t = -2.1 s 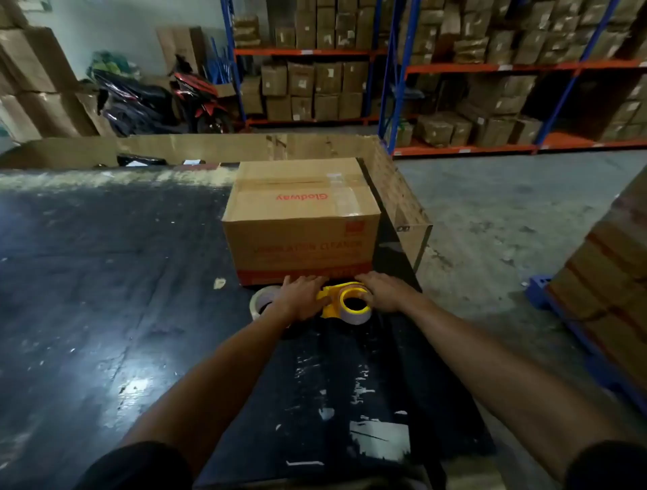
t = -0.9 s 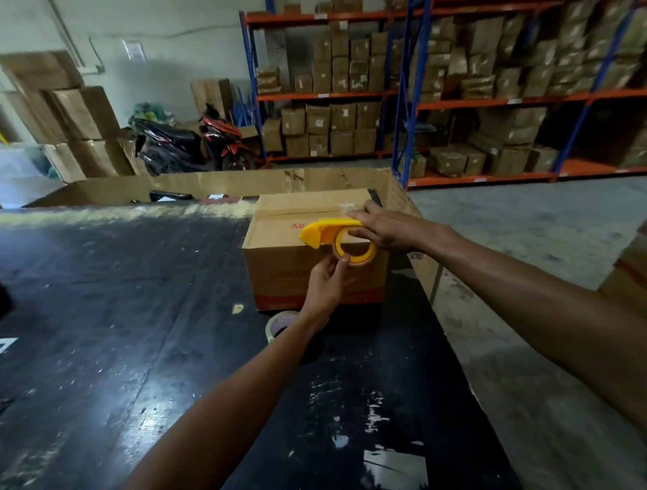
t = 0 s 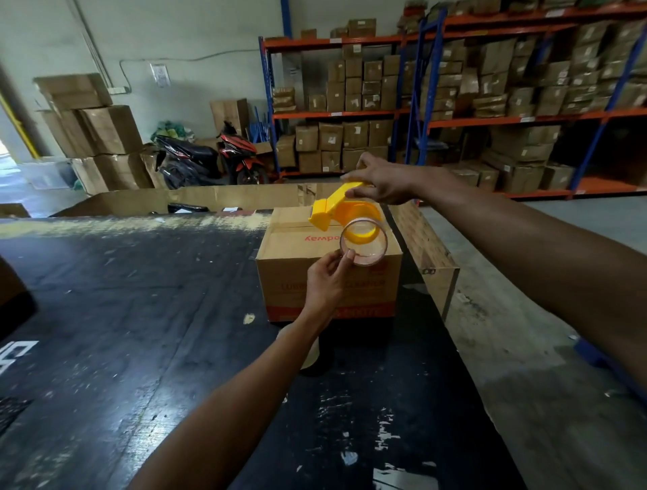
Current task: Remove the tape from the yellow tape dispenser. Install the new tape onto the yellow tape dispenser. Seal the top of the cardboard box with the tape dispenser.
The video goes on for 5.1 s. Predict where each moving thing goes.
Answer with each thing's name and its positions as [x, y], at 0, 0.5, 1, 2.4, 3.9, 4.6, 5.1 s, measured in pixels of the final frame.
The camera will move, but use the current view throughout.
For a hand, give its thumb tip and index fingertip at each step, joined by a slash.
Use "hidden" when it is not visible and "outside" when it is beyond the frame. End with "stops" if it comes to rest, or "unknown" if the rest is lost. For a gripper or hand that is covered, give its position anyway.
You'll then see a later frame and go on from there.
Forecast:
yellow tape dispenser: [346, 211] [350, 208] [337, 214] [308, 214] [334, 210] [359, 208] [365, 192]
empty white tape core: [363, 242] [379, 338] stops
full roll of clear tape: [302, 349] [302, 349] [302, 349] [319, 235] [350, 223] [374, 219] [380, 206]
left hand: [352, 252]/[353, 251] [373, 333]/[359, 347] [365, 334]/[355, 351] [345, 254]/[291, 221] [315, 241]/[315, 235] [318, 212]/[319, 210] [332, 192]/[341, 199]
right hand: [348, 193]/[343, 176] [354, 188]/[351, 178] [339, 192]/[338, 184] [316, 192]/[316, 185] [342, 212]/[330, 195] [367, 207]/[362, 202] [376, 192]/[356, 158]

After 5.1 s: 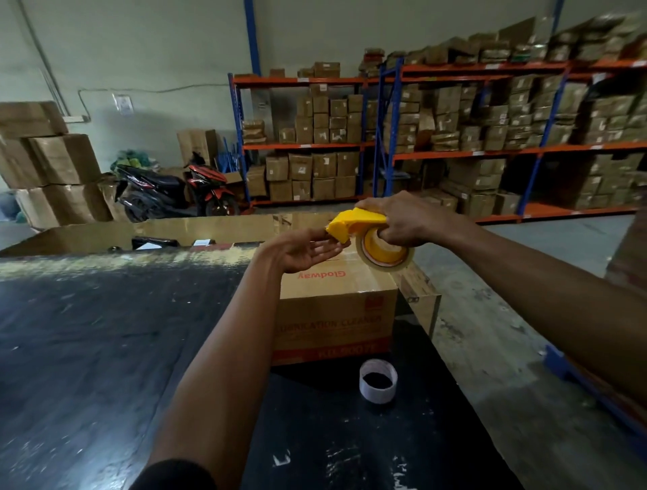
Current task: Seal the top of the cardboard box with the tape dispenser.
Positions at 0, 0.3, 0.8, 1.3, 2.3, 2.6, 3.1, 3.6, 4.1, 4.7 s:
yellow tape dispenser: [366, 231] [366, 227] [371, 258] [356, 256] [347, 259] [353, 267] [362, 280] [366, 289] [369, 295] [369, 305]
full roll of clear tape: [385, 247] [383, 243] [388, 280] [372, 270] [363, 266] [371, 271] [379, 287] [384, 300] [388, 309] [387, 315]
left hand: [333, 232]/[341, 238] [339, 227]/[346, 230] [346, 238]/[349, 242] [344, 242]/[344, 246] [338, 257]/[346, 259] [340, 258]/[348, 256] [351, 265]/[350, 250] [358, 268]/[357, 255] [367, 277]/[361, 259] [366, 276]/[361, 258]
right hand: [377, 232]/[356, 199] [373, 228]/[362, 193] [367, 254]/[381, 237] [351, 251]/[360, 240] [341, 251]/[354, 247] [348, 256]/[362, 249] [355, 269]/[375, 265] [354, 278]/[375, 273] [360, 285]/[381, 279] [369, 288]/[386, 289]

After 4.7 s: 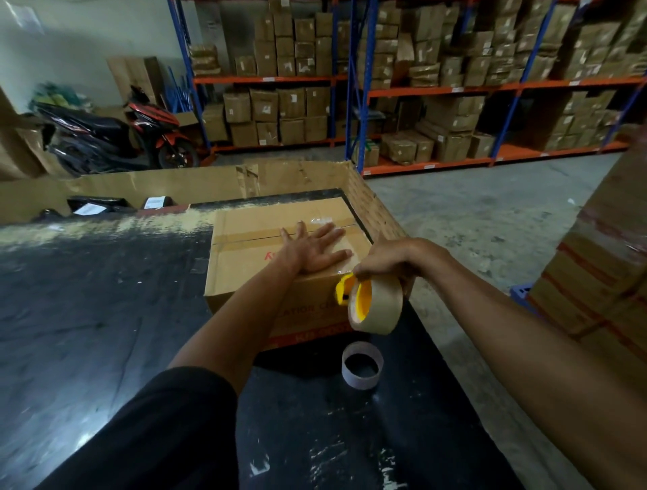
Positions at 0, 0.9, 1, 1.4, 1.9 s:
yellow tape dispenser: [353, 292] [301, 350] [292, 357] [263, 373] [268, 370]
full roll of clear tape: [375, 303] [319, 360] [312, 366] [282, 380] [287, 376]
left hand: [348, 252]/[341, 228] [262, 248]/[259, 222] [254, 247]/[250, 230] [247, 250]/[233, 235] [249, 249]/[235, 234]
right hand: [353, 273]/[372, 270] [312, 344]/[303, 340] [303, 350]/[298, 347] [271, 368]/[265, 352] [281, 361]/[274, 350]

